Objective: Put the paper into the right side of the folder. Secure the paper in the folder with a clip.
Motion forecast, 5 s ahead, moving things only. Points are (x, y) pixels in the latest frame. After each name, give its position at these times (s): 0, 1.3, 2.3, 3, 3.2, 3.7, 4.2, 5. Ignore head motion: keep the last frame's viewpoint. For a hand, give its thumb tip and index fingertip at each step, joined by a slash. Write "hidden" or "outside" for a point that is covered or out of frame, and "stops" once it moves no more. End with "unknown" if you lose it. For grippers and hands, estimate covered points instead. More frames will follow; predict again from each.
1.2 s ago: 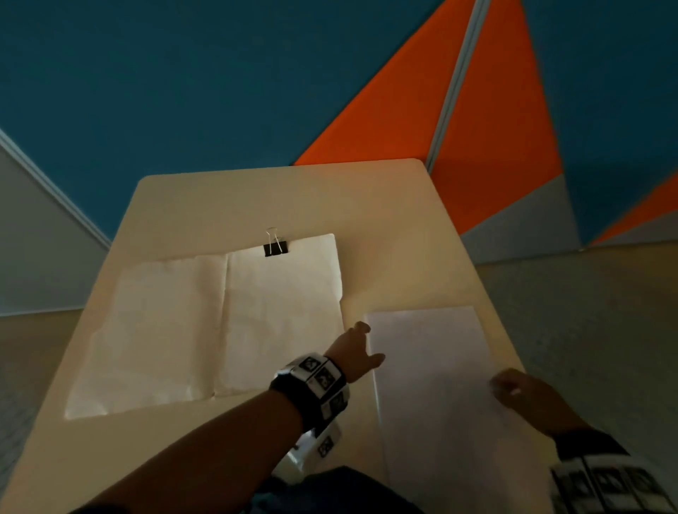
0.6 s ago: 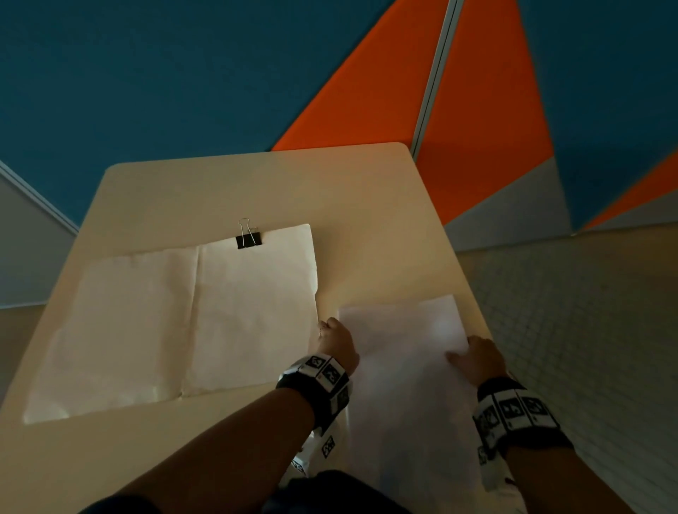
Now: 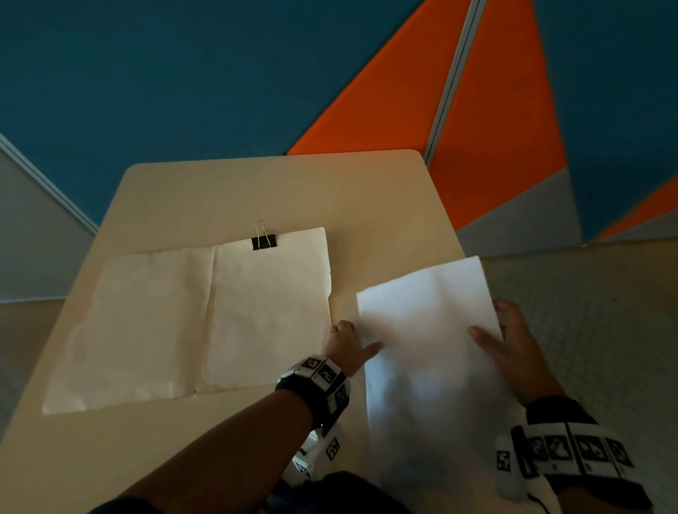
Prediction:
white paper sheets: (436, 376) (276, 311) (281, 322) (278, 320) (277, 318) (281, 321) (281, 317) (279, 314)
left hand: (381, 342)/(348, 331) (225, 293)/(217, 284) (225, 224)/(222, 205) (269, 221)/(264, 226) (267, 221)/(263, 236) stops
right hand: (469, 328)/(481, 304) (312, 286)/(320, 293) (315, 291)/(326, 282) (311, 290)/(320, 287) (306, 294)/(317, 291) (314, 300)/(322, 287) (313, 297)/(316, 282) (312, 291)/(316, 277)

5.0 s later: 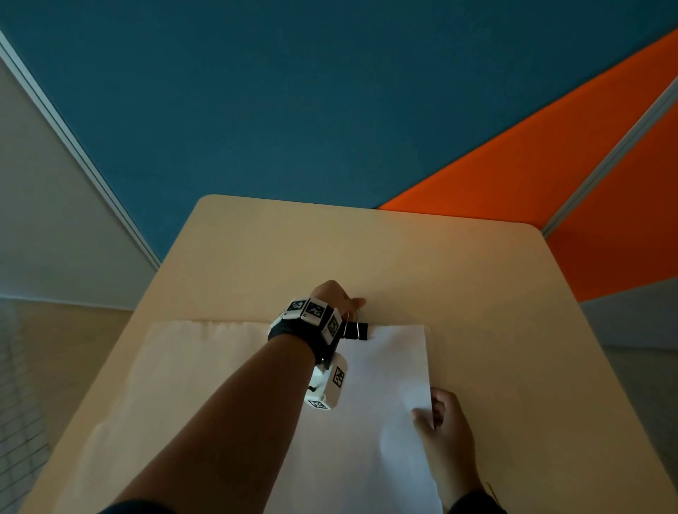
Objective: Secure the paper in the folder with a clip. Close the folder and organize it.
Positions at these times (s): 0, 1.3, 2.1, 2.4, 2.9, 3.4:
white paper sheets: (355, 424) (356, 426) (355, 432) (357, 426) (353, 428) (355, 442)
black binder clip: (355, 331) (356, 336) (356, 346) (360, 339) (352, 338) (359, 344)
manila folder: (196, 382) (197, 377) (259, 453) (262, 441) (261, 442) (266, 443)
left hand: (365, 300)/(353, 317) (360, 299)/(359, 312) (363, 379)/(363, 317) (362, 370)/(373, 316) (356, 363)/(347, 344) outside/(80, 491)
right hand: (412, 412)/(419, 393) (414, 395)/(414, 382) (405, 378)/(404, 374) (409, 373)/(409, 362) (404, 372)/(408, 353) (413, 383)/(427, 362)

